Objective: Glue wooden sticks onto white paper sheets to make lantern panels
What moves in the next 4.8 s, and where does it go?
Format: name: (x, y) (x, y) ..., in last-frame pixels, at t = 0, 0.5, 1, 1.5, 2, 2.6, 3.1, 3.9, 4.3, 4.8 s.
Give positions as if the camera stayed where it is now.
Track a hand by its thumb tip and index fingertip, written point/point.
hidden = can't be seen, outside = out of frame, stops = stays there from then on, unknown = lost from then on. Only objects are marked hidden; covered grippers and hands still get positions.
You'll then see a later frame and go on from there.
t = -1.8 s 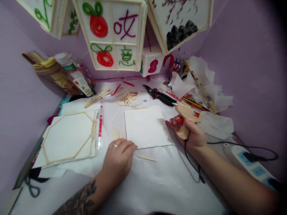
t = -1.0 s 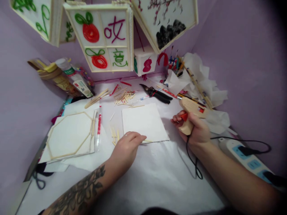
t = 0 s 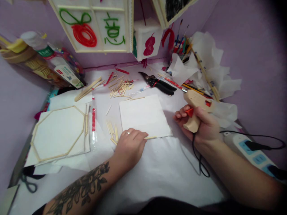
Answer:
beige hot glue gun: (196, 104) (174, 127) (172, 128) (192, 112) (194, 110) (196, 111) (197, 111) (198, 111) (195, 111) (190, 110)
long flat wooden stick: hidden hidden hidden hidden (86, 82) (129, 123) (132, 122) (136, 122) (137, 122) (134, 121)
left hand: (144, 138)/(147, 137) (145, 138)/(147, 135) (145, 143)/(146, 138) (85, 93)/(86, 94) (81, 88)/(84, 88) (129, 125)/(129, 122) (132, 123)/(131, 124) (135, 123)/(134, 125) (132, 118)/(132, 118) (138, 142)/(140, 132)
right hand: (195, 106)/(187, 110) (172, 133)/(165, 139) (172, 133)/(164, 138) (191, 115)/(181, 118) (193, 113)/(182, 117) (195, 114)/(183, 117) (197, 114)/(185, 117) (197, 115)/(185, 118) (192, 113)/(183, 118) (190, 113)/(181, 118)

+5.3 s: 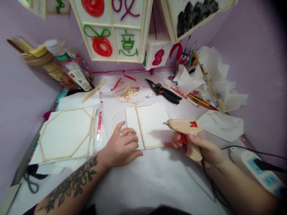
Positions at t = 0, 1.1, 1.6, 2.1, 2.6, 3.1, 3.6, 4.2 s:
left hand: (142, 151)/(136, 149) (151, 160)/(153, 147) (152, 161)/(153, 150) (149, 157)/(150, 151) (133, 136)/(137, 135) (143, 142)/(143, 129) (142, 140)/(143, 128) (141, 140)/(143, 129)
right hand: (186, 135)/(178, 139) (189, 134)/(180, 139) (187, 136)/(178, 141) (185, 137)/(176, 142) (183, 138)/(176, 143) stops

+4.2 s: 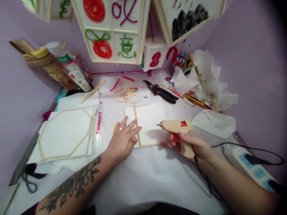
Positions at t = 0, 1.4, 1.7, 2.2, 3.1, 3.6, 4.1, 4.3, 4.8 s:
beige hot glue gun: (178, 128) (178, 129) (179, 127) (180, 127) (171, 144) (161, 149) (161, 150) (162, 149) (164, 148)
short wooden stick: (151, 145) (151, 145) (151, 145) (151, 145) (148, 145) (142, 145) stops
long flat wooden stick: (137, 127) (137, 127) (136, 126) (121, 125) stops
left hand: (139, 138)/(141, 128) (140, 141)/(141, 129) (140, 139)/(139, 129) (138, 141)/(139, 141) (136, 143)/(140, 145) (138, 143)/(141, 144) stops
right hand: (178, 133)/(171, 140) (178, 133)/(172, 140) (179, 132)/(173, 139) (181, 132)/(174, 138) (167, 154)/(165, 152) (157, 157)/(152, 152) (157, 157)/(151, 150) (158, 157)/(151, 150) (160, 155)/(158, 155)

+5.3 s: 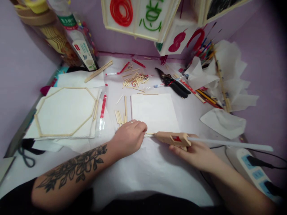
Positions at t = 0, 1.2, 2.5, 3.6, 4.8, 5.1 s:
beige hot glue gun: (174, 139) (184, 138) (186, 140) (187, 133) (185, 130) (184, 130)
short wooden stick: (151, 133) (154, 133) (156, 134) (157, 134) stops
right hand: (171, 144)/(166, 145) (179, 144)/(173, 141) (184, 148)/(173, 140) (183, 141)/(177, 138) (178, 137)/(168, 132) (177, 137)/(167, 131)

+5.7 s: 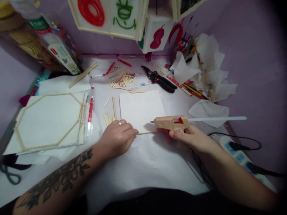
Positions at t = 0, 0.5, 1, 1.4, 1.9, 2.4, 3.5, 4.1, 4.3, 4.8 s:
beige hot glue gun: (174, 123) (171, 126) (171, 126) (178, 120) (170, 125) (170, 125) (169, 126) (170, 126) (174, 125) (157, 139)
right hand: (167, 131)/(160, 129) (165, 134)/(157, 127) (164, 134)/(157, 127) (170, 128)/(161, 122) (164, 134)/(156, 127) (165, 134)/(157, 128) (164, 135)/(155, 127) (164, 135)/(157, 127) (165, 135)/(158, 130) (157, 147)/(155, 145)

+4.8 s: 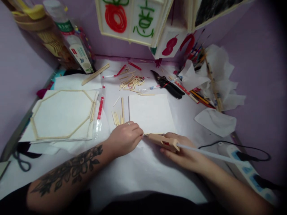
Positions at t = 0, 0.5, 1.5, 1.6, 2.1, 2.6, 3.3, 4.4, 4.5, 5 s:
beige hot glue gun: (163, 142) (164, 141) (179, 129) (178, 130) (176, 131) (196, 119) (189, 118) stops
square white paper sheet: (150, 115) (150, 115) (150, 115) (150, 115) (150, 115) (152, 114) (155, 124) (152, 125) stops
short wooden stick: (153, 134) (153, 134) (153, 134) (153, 134) (153, 134) (154, 134) (154, 144) (152, 146) stops
long flat wooden stick: (123, 113) (123, 113) (123, 113) (123, 113) (123, 113) (123, 113) (123, 113) (125, 120) stops
left hand: (143, 135)/(140, 136) (143, 135)/(141, 136) (141, 134)/(145, 135) (141, 134)/(145, 135) (142, 134)/(144, 136) (135, 126)/(138, 125) (133, 122)/(132, 124) (121, 121)/(123, 124) (121, 122)/(122, 125) (106, 106)/(113, 107)
right hand: (163, 150)/(160, 147) (162, 148)/(158, 144) (172, 136)/(170, 137) (171, 137)/(170, 139) (170, 140)/(166, 137) (187, 121)/(180, 116) (182, 119)/(174, 119) (181, 120)/(173, 120) (181, 121)/(173, 120) (181, 121)/(173, 123)

